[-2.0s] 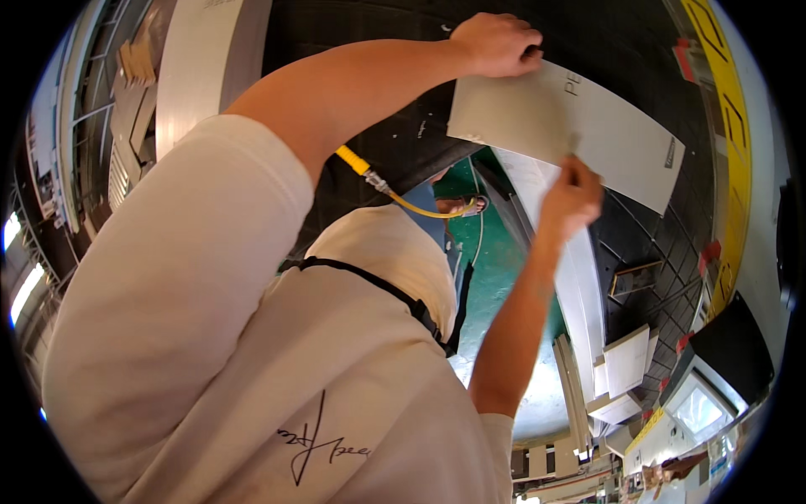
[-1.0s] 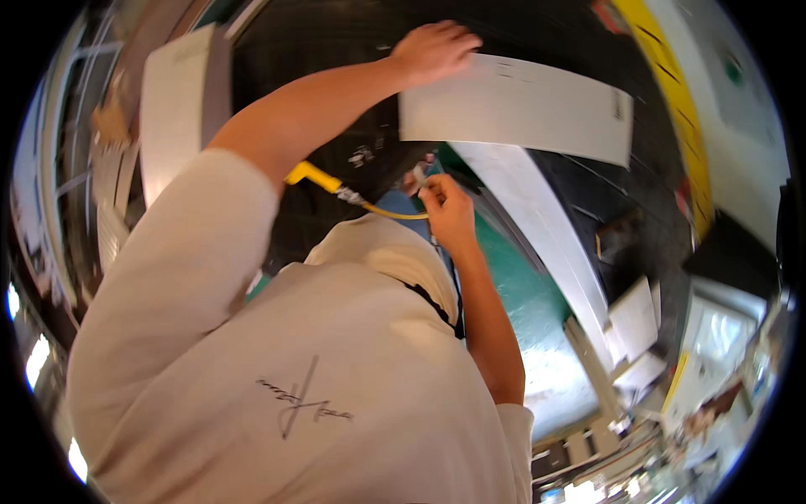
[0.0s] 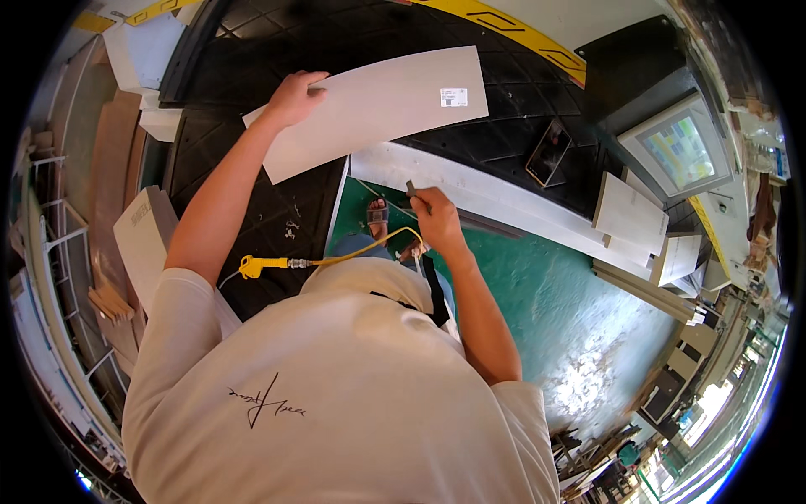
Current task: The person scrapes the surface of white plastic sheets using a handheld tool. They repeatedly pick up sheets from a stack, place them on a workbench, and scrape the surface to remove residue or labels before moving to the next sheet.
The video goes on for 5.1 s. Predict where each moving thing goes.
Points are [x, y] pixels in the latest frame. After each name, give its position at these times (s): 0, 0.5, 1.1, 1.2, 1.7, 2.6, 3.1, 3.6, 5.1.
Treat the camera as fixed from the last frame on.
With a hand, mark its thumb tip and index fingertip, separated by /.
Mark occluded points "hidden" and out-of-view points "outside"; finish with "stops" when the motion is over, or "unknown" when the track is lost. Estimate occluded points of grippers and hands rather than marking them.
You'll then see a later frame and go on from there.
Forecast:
white rectangular panel: [371, 107] [370, 112] [372, 125] [375, 125] [389, 123] [394, 121] [375, 122] stops
small metal scraper blade: [412, 190] [340, 101] hidden hidden hidden hidden [423, 58] [466, 65] [488, 100]
left hand: [324, 98]/[327, 81] [358, 192]/[359, 160] [367, 201]/[370, 166] [374, 201]/[377, 164] [383, 197]/[385, 162] [376, 185]/[371, 157] [354, 125]/[354, 101] [348, 118]/[349, 87] [348, 116]/[346, 86]
right hand: [416, 199]/[416, 194] [353, 105]/[353, 100] [473, 55]/[480, 51] [485, 54]/[491, 53] [298, 116]/[298, 114] [299, 206]/[293, 206] [429, 65]/[432, 65] [473, 58]/[470, 53] [498, 109]/[496, 102]

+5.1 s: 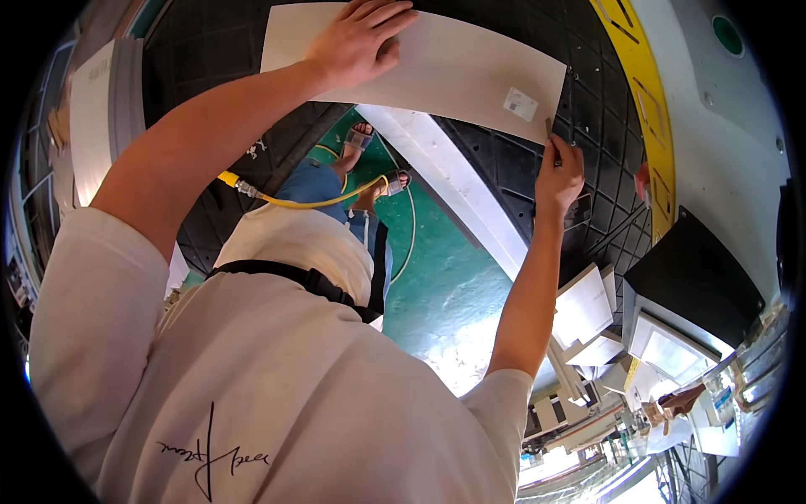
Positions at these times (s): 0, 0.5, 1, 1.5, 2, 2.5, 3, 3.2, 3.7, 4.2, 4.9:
white rectangular panel: [422, 66] [423, 67] [427, 64] [439, 67] [425, 60] [407, 65] [420, 62] [420, 62] [426, 51] [428, 61] [385, 72]
small metal scraper blade: [549, 129] [427, 99] [515, 115] [327, 78] [283, 120] hidden hidden hidden hidden hidden hidden
yellow air blow gun: [228, 179] [228, 179] [228, 179] [228, 179] [228, 179] [228, 179] [219, 171] [276, 201] [449, 337] [491, 379] [402, 369]
left hand: [392, 47]/[414, 13] [394, 43]/[407, 11] [398, 15]/[388, 7] [409, 20]/[401, 13] outside [270, 99]/[263, 94] [221, 182]/[224, 165] [284, 223]/[300, 214] [358, 103]/[399, 51] [363, 88]/[403, 60] [364, 24]/[338, 36]
right hand: [552, 144]/[555, 136] [434, 114]/[436, 110] [508, 126]/[509, 125] [323, 95]/[326, 93] [295, 126]/[299, 121] unknown

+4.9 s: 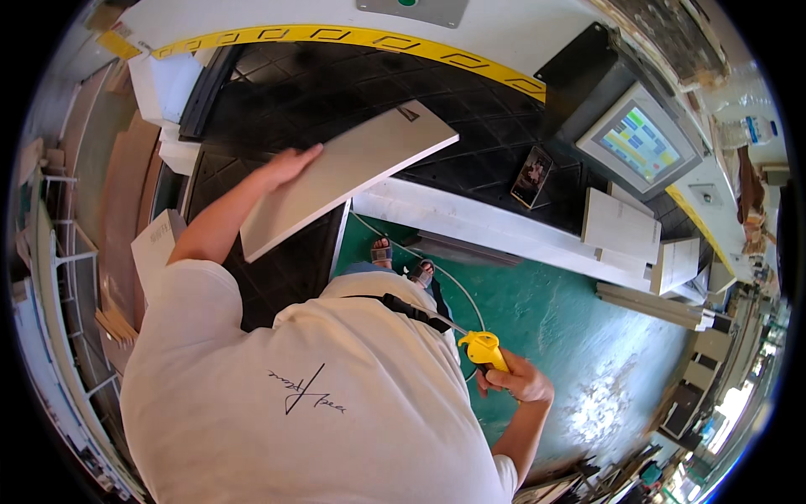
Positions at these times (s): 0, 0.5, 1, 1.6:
white rectangular panel: [346, 170] [351, 177] [325, 172] [489, 243]
yellow air blow gun: [485, 352] [491, 330] [484, 309] [584, 356]
left hand: [314, 148]/[306, 167] [339, 213]/[363, 252] [317, 221]/[338, 276] [472, 204]/[450, 221]
right hand: [493, 355]/[484, 350] [495, 350]/[484, 334] [477, 340]/[463, 308] [562, 349]/[562, 345]

